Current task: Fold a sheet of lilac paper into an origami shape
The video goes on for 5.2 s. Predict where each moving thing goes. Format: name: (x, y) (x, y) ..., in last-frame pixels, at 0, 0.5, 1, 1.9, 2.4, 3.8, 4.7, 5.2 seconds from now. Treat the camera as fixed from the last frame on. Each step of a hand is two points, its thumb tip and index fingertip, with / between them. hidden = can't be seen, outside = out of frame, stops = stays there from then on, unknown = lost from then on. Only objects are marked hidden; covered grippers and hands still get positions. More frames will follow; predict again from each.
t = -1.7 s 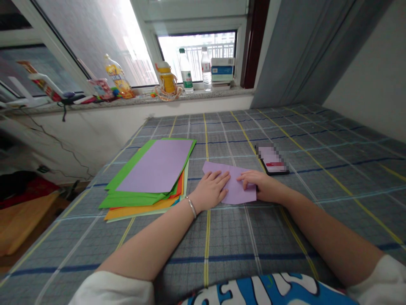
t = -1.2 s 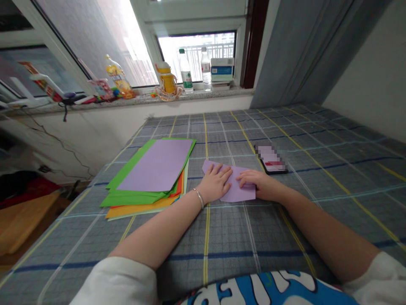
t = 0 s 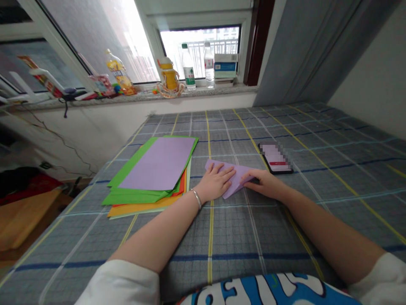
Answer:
left hand: (231, 183)/(236, 172) (225, 200)/(231, 177) (226, 193)/(229, 173) (227, 199)/(228, 173) (222, 198)/(226, 173) (226, 203)/(230, 176) (228, 194)/(226, 172) (229, 195)/(228, 173)
right hand: (244, 185)/(242, 184) (241, 181)/(243, 180) (237, 180)/(240, 178) (236, 179)/(240, 178) (236, 179)/(240, 177) (249, 196)/(248, 197) (236, 178)/(242, 180) (236, 177)/(243, 180)

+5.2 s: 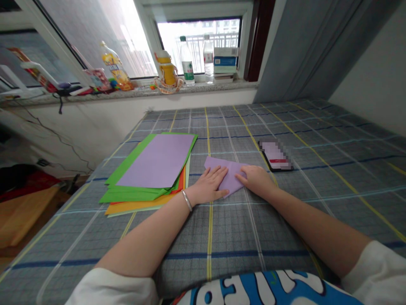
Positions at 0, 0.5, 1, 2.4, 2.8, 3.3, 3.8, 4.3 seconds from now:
left hand: (228, 193)/(227, 171) (228, 196)/(228, 171) (222, 199)/(228, 172) (233, 191)/(234, 175) (234, 193)/(234, 175) unknown
right hand: (236, 175)/(242, 177) (236, 175)/(243, 177) (236, 175)/(243, 177) (238, 184)/(236, 184) (238, 193)/(239, 195) (245, 188)/(245, 191) (251, 183)/(252, 186) (257, 180)/(259, 185)

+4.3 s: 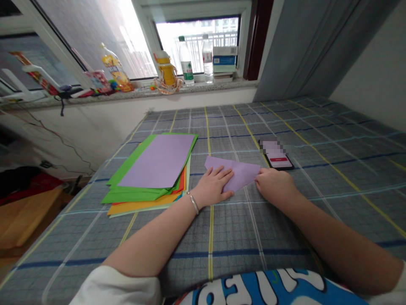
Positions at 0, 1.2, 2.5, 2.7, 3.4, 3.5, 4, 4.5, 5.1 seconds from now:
folded lilac paper: (235, 173) (232, 173) (231, 171) (231, 169) (229, 164) (231, 168) (239, 167) stops
left hand: (233, 194)/(235, 174) (225, 201)/(229, 189) (222, 178)/(226, 183) (218, 172)/(220, 176) (217, 171)/(216, 172) (225, 179)/(226, 180) (236, 192)/(234, 192) (237, 190)/(232, 190) (236, 193)/(226, 191)
right hand: (258, 179)/(260, 184) (237, 190)/(240, 191) (242, 180)/(242, 183) (246, 177)/(246, 179) (242, 181)/(242, 169) (240, 183)/(238, 174) (238, 184)/(239, 186) stops

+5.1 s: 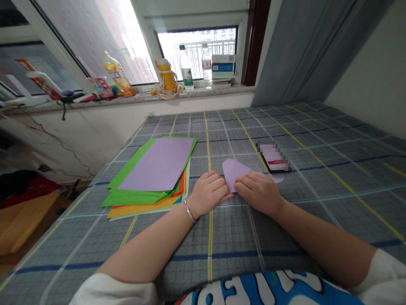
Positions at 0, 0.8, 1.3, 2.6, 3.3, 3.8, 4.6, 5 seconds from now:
folded lilac paper: (235, 172) (234, 169) (230, 181) (230, 189) stops
left hand: (235, 196)/(225, 194) (212, 168)/(214, 165) (210, 179)/(210, 166) (216, 185)/(219, 177) (231, 214)/(232, 183) (230, 205)/(232, 186) (222, 187)/(221, 186) (222, 186)/(220, 185)
right hand: (237, 186)/(238, 189) (250, 167)/(249, 166) (247, 172)/(245, 172) (247, 182)/(244, 180) (241, 207)/(238, 195) (243, 194)/(242, 196) (242, 184)/(245, 184) (241, 181)/(242, 180)

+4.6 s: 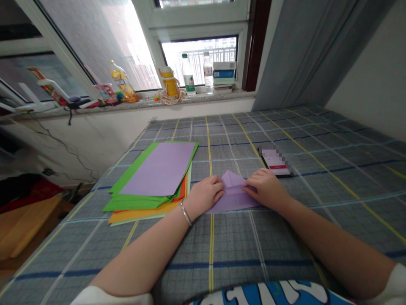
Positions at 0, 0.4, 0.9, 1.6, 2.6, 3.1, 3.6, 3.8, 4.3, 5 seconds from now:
folded lilac paper: (233, 193) (234, 193) (233, 193) (235, 194) (242, 194) (242, 193) (241, 193) (241, 193) (238, 193) (236, 194)
left hand: (224, 192)/(222, 191) (224, 191)/(222, 190) (223, 189)/(222, 187) (224, 188)/(228, 183) (234, 204)/(241, 189) (235, 205)/(242, 187) (234, 205)/(241, 187) (234, 202)/(238, 185) (233, 194)/(235, 181) (232, 194)/(229, 174)
right hand: (244, 189)/(247, 189) (243, 186)/(243, 185) (242, 186)/(244, 185) (245, 184)/(242, 182) (257, 181)/(253, 174) (262, 194)/(266, 192) (269, 190)/(269, 192) (257, 175)/(253, 174) (242, 185)/(244, 183) (243, 185)/(244, 183)

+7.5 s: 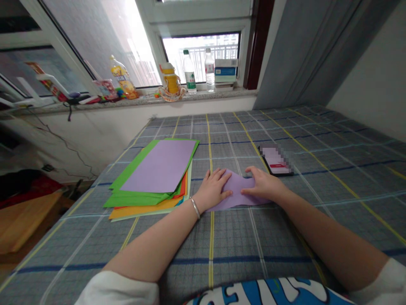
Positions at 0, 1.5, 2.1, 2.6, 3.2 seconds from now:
folded lilac paper: (236, 190) (234, 191) (236, 191) (235, 190) (237, 171)
left hand: (231, 193)/(231, 174) (201, 197)/(219, 181) (225, 189)/(221, 178) (225, 185)/(224, 174) (240, 197)/(238, 175)
right hand: (243, 191)/(246, 172) (264, 189)/(256, 175) (255, 177)/(250, 179) (243, 182)/(248, 185) (245, 174)/(245, 172)

